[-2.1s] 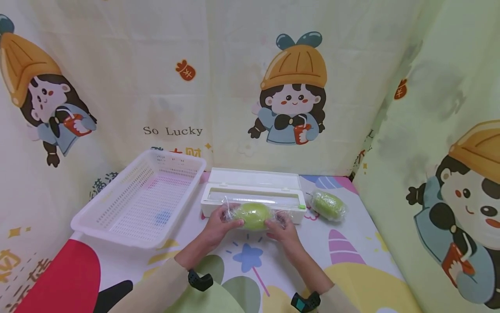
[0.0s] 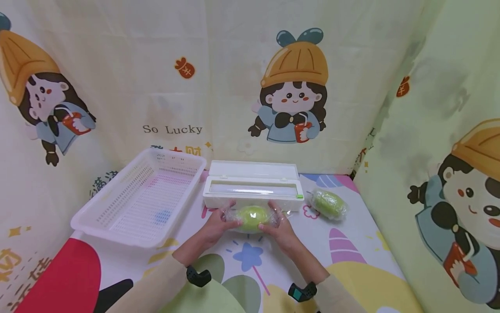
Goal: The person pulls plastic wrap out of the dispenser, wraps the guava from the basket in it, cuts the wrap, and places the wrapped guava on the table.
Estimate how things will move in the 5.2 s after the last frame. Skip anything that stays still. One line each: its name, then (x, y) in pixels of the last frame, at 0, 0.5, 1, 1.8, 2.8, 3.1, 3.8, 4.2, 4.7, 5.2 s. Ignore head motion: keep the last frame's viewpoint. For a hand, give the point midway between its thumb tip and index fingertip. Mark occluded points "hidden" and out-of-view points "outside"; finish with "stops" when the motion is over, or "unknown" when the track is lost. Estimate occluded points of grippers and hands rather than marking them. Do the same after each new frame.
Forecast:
left hand: (237, 213) (241, 210) (240, 208) (240, 211) (222, 208) (220, 205) (211, 216) (212, 222) (213, 224) (212, 220)
right hand: (264, 215) (263, 213) (267, 209) (267, 212) (287, 206) (285, 203) (294, 224) (294, 232) (295, 232) (298, 229)

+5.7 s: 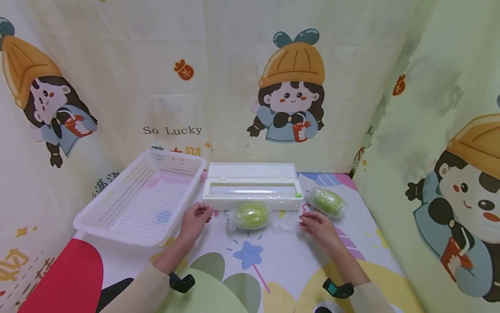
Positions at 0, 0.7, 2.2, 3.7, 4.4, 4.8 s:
clear plastic wrap sheet: (255, 213) (255, 213) (255, 213) (255, 213) (270, 211) (270, 211)
left hand: (210, 211) (230, 205) (252, 204) (269, 202) stops
right hand: (304, 218) (299, 207) (296, 203) (297, 200) stops

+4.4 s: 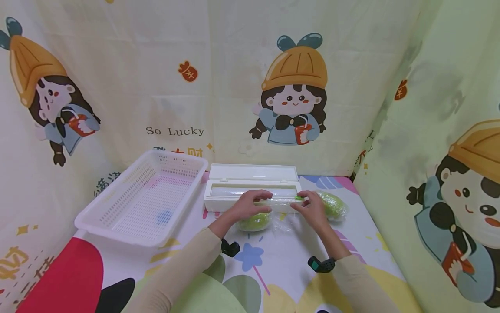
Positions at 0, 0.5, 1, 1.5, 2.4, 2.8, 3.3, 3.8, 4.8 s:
left hand: (272, 204) (272, 205) (272, 205) (271, 205) (279, 198) (282, 197) (284, 198) (286, 199) (282, 201)

